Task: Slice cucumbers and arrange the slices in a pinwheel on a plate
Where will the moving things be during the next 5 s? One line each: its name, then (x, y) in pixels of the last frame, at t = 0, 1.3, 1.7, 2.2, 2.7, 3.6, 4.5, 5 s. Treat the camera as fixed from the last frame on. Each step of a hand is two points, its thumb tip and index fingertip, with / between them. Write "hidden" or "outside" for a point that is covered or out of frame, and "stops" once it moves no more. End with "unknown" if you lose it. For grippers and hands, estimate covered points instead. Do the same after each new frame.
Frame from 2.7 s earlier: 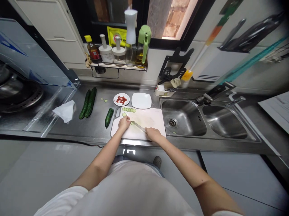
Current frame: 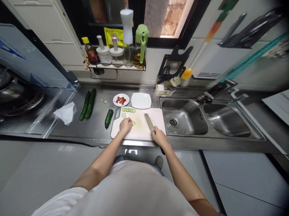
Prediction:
kitchen knife: (151, 127) (150, 125) (150, 125) (150, 125) (150, 125) (150, 125) (144, 133) (143, 132)
cucumber slice: (133, 123) (125, 117) hidden hidden hidden (123, 116) (123, 116) hidden
cucumber slice: (134, 111) (134, 111) (134, 111) (134, 111) (135, 110) (136, 121) stops
left hand: (131, 123)/(131, 122) (121, 116)/(123, 116) (127, 114)/(128, 112) (133, 111)/(134, 109) (133, 111)/(133, 109) (134, 121)/(134, 120) (132, 120)/(132, 118) (131, 120)/(132, 118)
right hand: (153, 131)/(153, 129) (153, 130)/(152, 130) (153, 130)/(152, 130) (153, 131)/(152, 130) (153, 131)/(152, 130) (153, 131)/(152, 129) (148, 137)/(148, 137) (148, 137)/(147, 137)

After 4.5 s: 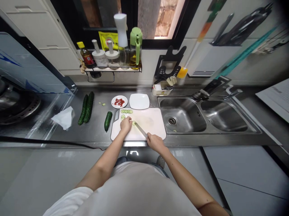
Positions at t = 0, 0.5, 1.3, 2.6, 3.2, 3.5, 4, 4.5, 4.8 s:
kitchen knife: (144, 133) (143, 133) (142, 131) (142, 128) (143, 128) (145, 131) (151, 126) (148, 124) (147, 123)
right hand: (148, 138)/(148, 138) (148, 138)/(147, 137) (146, 135)/(145, 134) (149, 132)/(146, 131) (150, 133)/(147, 131) (150, 135)/(149, 134) (153, 131)/(153, 129) (150, 129)/(150, 128) (150, 129)/(149, 128)

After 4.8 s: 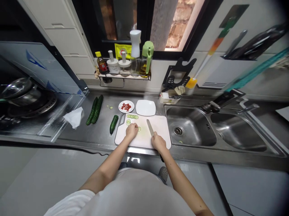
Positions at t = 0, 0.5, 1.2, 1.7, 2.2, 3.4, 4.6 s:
kitchen knife: (151, 130) (151, 130) (151, 130) (150, 131) (153, 134) (148, 138) (146, 137)
cucumber slice: (139, 129) (136, 127) (128, 125) hidden hidden hidden hidden
cucumber slice: (137, 117) (137, 117) (137, 117) (137, 117) (137, 117) (138, 127) (139, 127)
left hand: (137, 128)/(137, 128) (134, 127)/(134, 126) (126, 125)/(127, 124) (130, 121)/(131, 120) (136, 118)/(136, 116) (136, 125)/(137, 124) (136, 125)/(137, 124)
right hand: (154, 137)/(153, 136) (154, 137)/(153, 136) (154, 137)/(153, 136) (154, 137)/(153, 136) (156, 140)/(156, 139) (151, 144)/(151, 144) (150, 141)/(148, 141)

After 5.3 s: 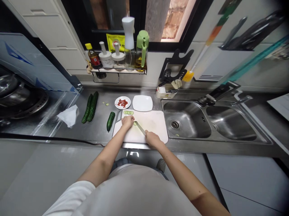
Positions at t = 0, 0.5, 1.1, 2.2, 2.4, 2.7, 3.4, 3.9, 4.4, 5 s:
kitchen knife: (143, 131) (143, 129) (144, 129) (146, 131) (147, 132) (148, 133) (151, 129) (151, 128) stops
cucumber slice: (135, 123) (135, 123) (135, 123) (135, 123) (135, 123) (135, 123) (136, 124) (128, 126) (126, 124) hidden
left hand: (133, 120)/(134, 120) (133, 120)/(134, 120) (133, 120)/(134, 120) (133, 120)/(134, 120) (133, 120)/(134, 120) (135, 121)/(135, 120) (135, 123)/(136, 123) (126, 125)/(126, 125) (123, 123)/(123, 123) (126, 118)/(126, 116)
right hand: (147, 136)/(145, 135) (148, 134)/(146, 133) (150, 133)/(147, 132) (152, 136)/(150, 135) (152, 137)/(151, 137) (153, 138)/(152, 137) (154, 134)/(154, 134) stops

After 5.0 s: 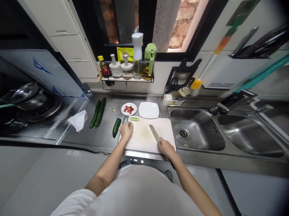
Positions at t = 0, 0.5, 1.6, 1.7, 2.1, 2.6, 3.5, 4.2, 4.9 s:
kitchen knife: (156, 136) (157, 136) (156, 137) (156, 137) (153, 142) (153, 143) (151, 141) stops
cucumber slice: (138, 119) (138, 120) (143, 131) stops
left hand: (131, 125)/(131, 123) (137, 120)/(137, 118) (141, 130)/(142, 129) (141, 129)/(142, 129) (140, 128)/(140, 128) stops
right hand: (159, 142)/(159, 142) (160, 142)/(159, 142) (159, 142)/(159, 142) (159, 142)/(159, 141) (157, 146)/(157, 147) (157, 147)/(157, 148) (156, 147)/(155, 146) stops

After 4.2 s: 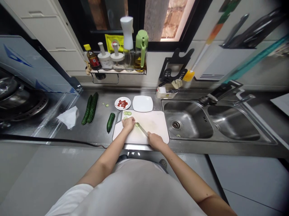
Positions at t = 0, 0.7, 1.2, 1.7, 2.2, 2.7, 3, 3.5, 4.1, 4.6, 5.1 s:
kitchen knife: (145, 133) (145, 132) (145, 133) (145, 132) (145, 132) (147, 134) (147, 135) (153, 130) (153, 128) stops
cucumber slice: (137, 125) (137, 125) (137, 125) (137, 125) (137, 125) (137, 125) (137, 125) (137, 125) (137, 125) (138, 127) (127, 127)
left hand: (135, 122)/(134, 121) (135, 122)/(134, 121) (135, 122)/(135, 121) (135, 121)/(134, 121) (135, 122)/(134, 121) (135, 122)/(134, 121) (135, 122)/(134, 121) (135, 122)/(134, 121) (137, 123)/(136, 122) (136, 126)/(137, 125) (125, 126)/(126, 125)
right hand: (149, 137)/(148, 136) (150, 137)/(149, 137) (150, 137)/(148, 136) (149, 136)/(148, 135) (150, 137)/(149, 136) (152, 138)/(150, 137) (152, 140)/(151, 139) (155, 135)/(155, 133) stops

